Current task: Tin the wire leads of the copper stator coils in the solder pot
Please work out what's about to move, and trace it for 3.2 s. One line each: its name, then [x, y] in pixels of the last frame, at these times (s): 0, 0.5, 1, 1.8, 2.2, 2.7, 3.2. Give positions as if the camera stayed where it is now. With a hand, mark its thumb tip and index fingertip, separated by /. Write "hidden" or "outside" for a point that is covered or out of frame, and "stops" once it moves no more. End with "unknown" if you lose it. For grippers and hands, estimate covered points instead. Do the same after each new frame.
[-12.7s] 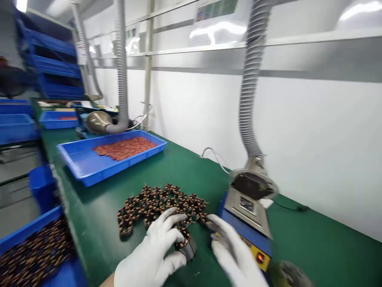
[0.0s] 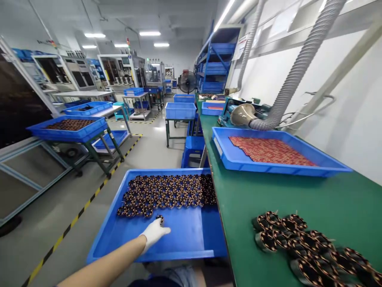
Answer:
left hand: [174, 223]/[171, 222] [249, 256]/[254, 236] outside unknown

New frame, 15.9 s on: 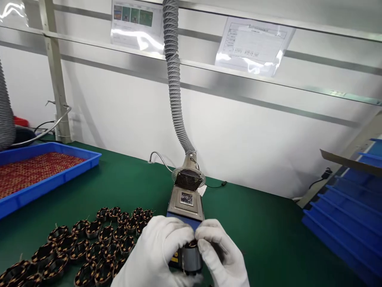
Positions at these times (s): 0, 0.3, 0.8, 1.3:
copper-wound stator coil: [190, 256] [191, 256] [179, 244] [182, 241]
left hand: [197, 263]/[197, 238] [197, 283]/[194, 240] [161, 210]/[166, 225] [178, 230]/[176, 231]
right hand: [198, 237]/[194, 242] [221, 228]/[216, 225] [187, 250]/[175, 222] [185, 246]/[174, 220]

